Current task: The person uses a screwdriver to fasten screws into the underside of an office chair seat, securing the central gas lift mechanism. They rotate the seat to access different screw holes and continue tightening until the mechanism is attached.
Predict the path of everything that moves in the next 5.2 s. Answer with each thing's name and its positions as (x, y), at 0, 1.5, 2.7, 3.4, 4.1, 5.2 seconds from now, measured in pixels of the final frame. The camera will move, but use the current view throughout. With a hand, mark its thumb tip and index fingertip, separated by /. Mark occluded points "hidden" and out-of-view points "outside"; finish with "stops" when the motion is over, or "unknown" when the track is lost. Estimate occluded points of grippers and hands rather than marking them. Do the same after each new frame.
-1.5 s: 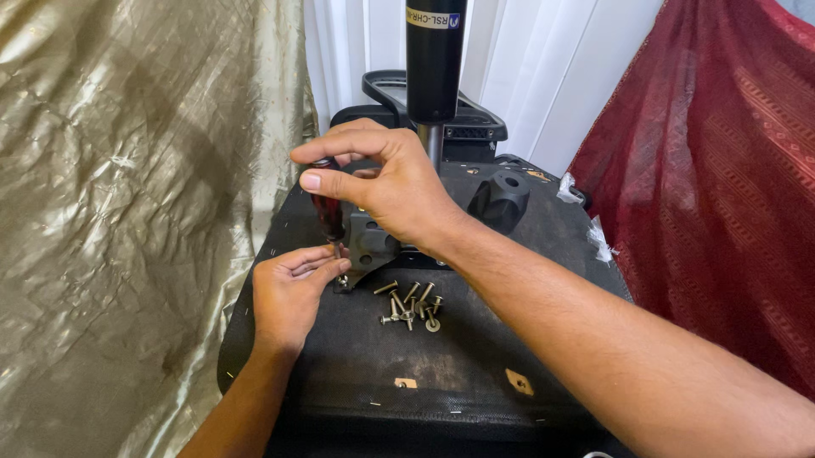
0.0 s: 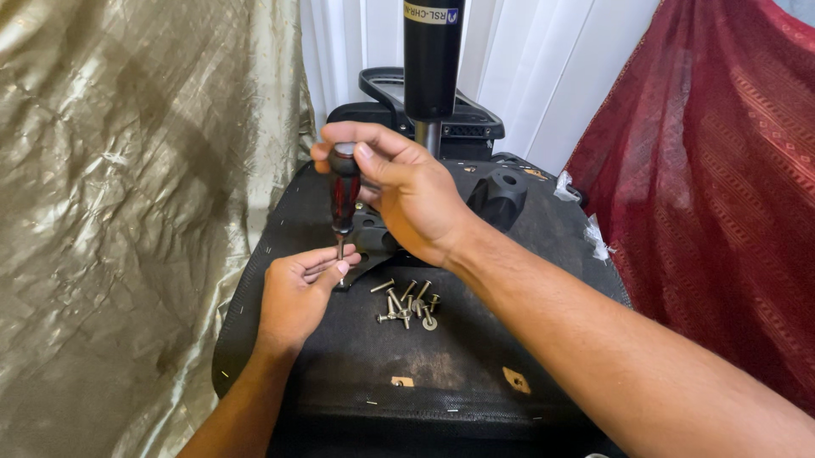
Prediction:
left hand: (345, 264)/(350, 247) (353, 270)/(343, 258) (343, 283)/(346, 251) stops
right hand: (358, 144)/(324, 130) (343, 157)/(317, 137) (356, 145)/(327, 139) (364, 134)/(331, 125) (335, 147)/(303, 151) (315, 170)/(296, 157)

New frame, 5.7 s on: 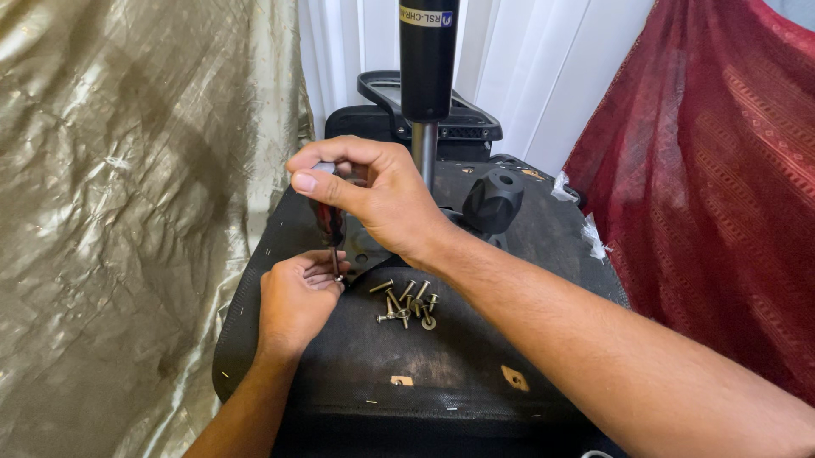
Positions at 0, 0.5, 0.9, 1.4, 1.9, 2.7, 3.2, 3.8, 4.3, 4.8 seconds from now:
red and black screwdriver: (331, 221) (332, 216) (334, 214) (332, 227) (329, 228) (340, 210) (337, 210) (348, 204) (343, 209) (322, 219)
right hand: (302, 182)/(292, 171) (328, 156)/(304, 158) (321, 166)/(300, 157) (297, 193)/(295, 176) (331, 187)/(300, 183) (351, 144)/(318, 146) (340, 154)/(316, 136) (335, 158)/(328, 133) (337, 162)/(320, 141) (319, 176)/(287, 160)

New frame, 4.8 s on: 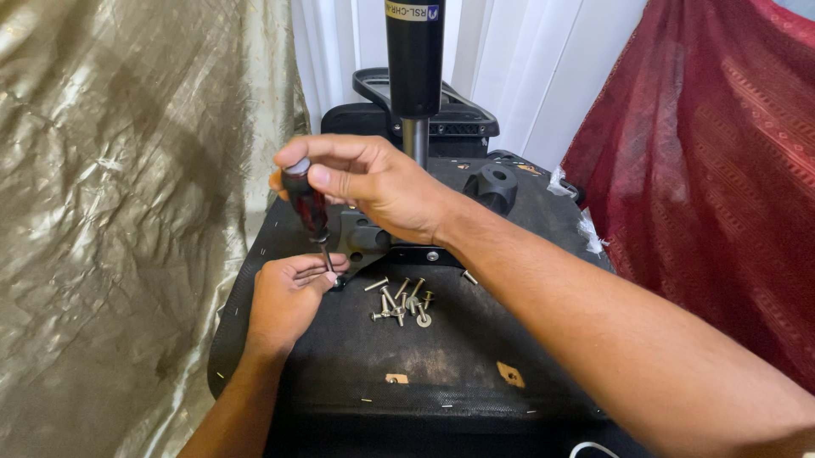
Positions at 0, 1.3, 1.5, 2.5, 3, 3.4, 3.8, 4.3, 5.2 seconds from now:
red and black screwdriver: (313, 216) (320, 215) (317, 223) (318, 230) (320, 217) (312, 225) (325, 224) (332, 206) (341, 208)
right hand: (309, 173)/(277, 157) (284, 183)/(275, 154) (276, 198)/(270, 155) (282, 208)/(268, 174) (296, 181)/(273, 156) (293, 197)/(261, 167) (290, 198)/(287, 171) (325, 159)/(304, 133) (327, 159)/(313, 139)

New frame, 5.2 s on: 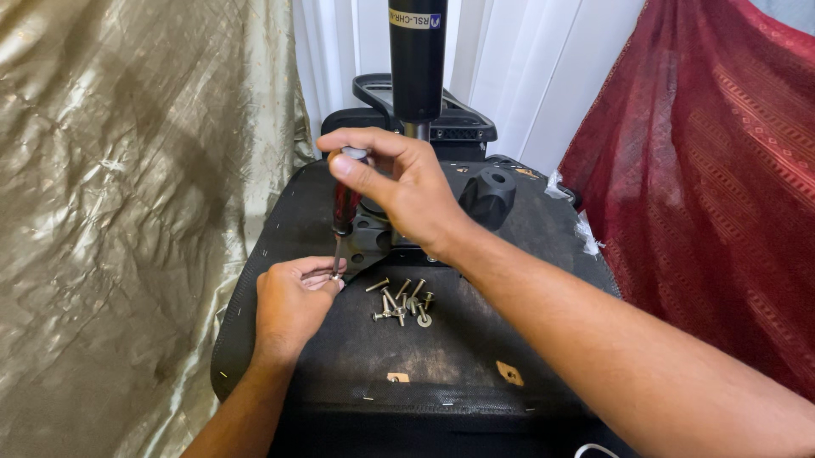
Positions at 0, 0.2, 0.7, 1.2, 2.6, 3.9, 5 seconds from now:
red and black screwdriver: (344, 211) (334, 213) (320, 218) (327, 221) (333, 221) (327, 225) (324, 220)
right hand: (331, 163)/(317, 142) (318, 176)/(306, 147) (311, 179)/(278, 158) (308, 188)/(290, 158) (320, 186)/(308, 166) (305, 198)/(297, 174) (318, 179)/(292, 164)

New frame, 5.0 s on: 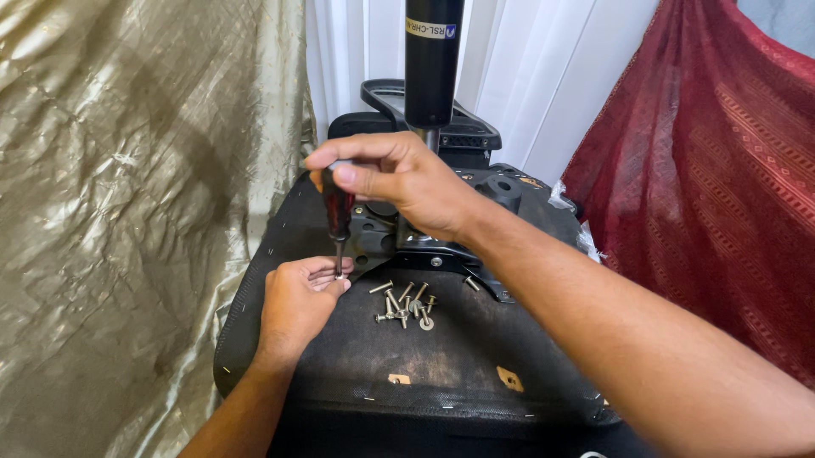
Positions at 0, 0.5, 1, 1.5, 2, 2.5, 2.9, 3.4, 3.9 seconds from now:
right hand: (335, 175)/(309, 160) (323, 177)/(307, 153) (345, 160)/(338, 151) (352, 157)/(327, 159) (350, 164)/(318, 149) (333, 176)/(316, 154) (324, 169)/(300, 157) (331, 153)/(299, 156) (319, 177)/(306, 144)

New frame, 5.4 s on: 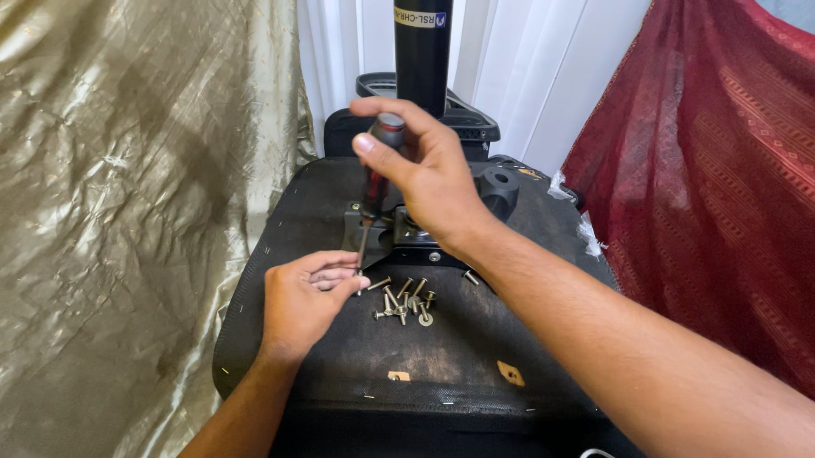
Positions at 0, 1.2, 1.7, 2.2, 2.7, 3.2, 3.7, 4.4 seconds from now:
red and black screwdriver: (374, 193) (499, 182) (509, 194) (538, 205) (557, 220) (551, 256) (594, 254) (614, 277)
black office chair seat with gas lift: (418, 289) (418, 289) (418, 289) (420, 286) (418, 286) (406, 288) (401, 284) (404, 280)
silver screw: (359, 282) (385, 292) (385, 292) hidden hidden hidden hidden hidden
left hand: (362, 278)/(357, 255) (361, 274)/(358, 248) (375, 289)/(383, 274) (382, 293)/(381, 274) (382, 298)/(371, 257) (364, 293)/(361, 253) (354, 283)/(339, 243) (255, 311)/(198, 296)
right hand: (358, 147)/(353, 110) (504, 116)/(502, 104) (515, 128)/(513, 117) (546, 133)/(540, 130) (565, 153)/(561, 163) (531, 194)/(531, 211) (561, 198)/(565, 211) (563, 239)/(581, 250)

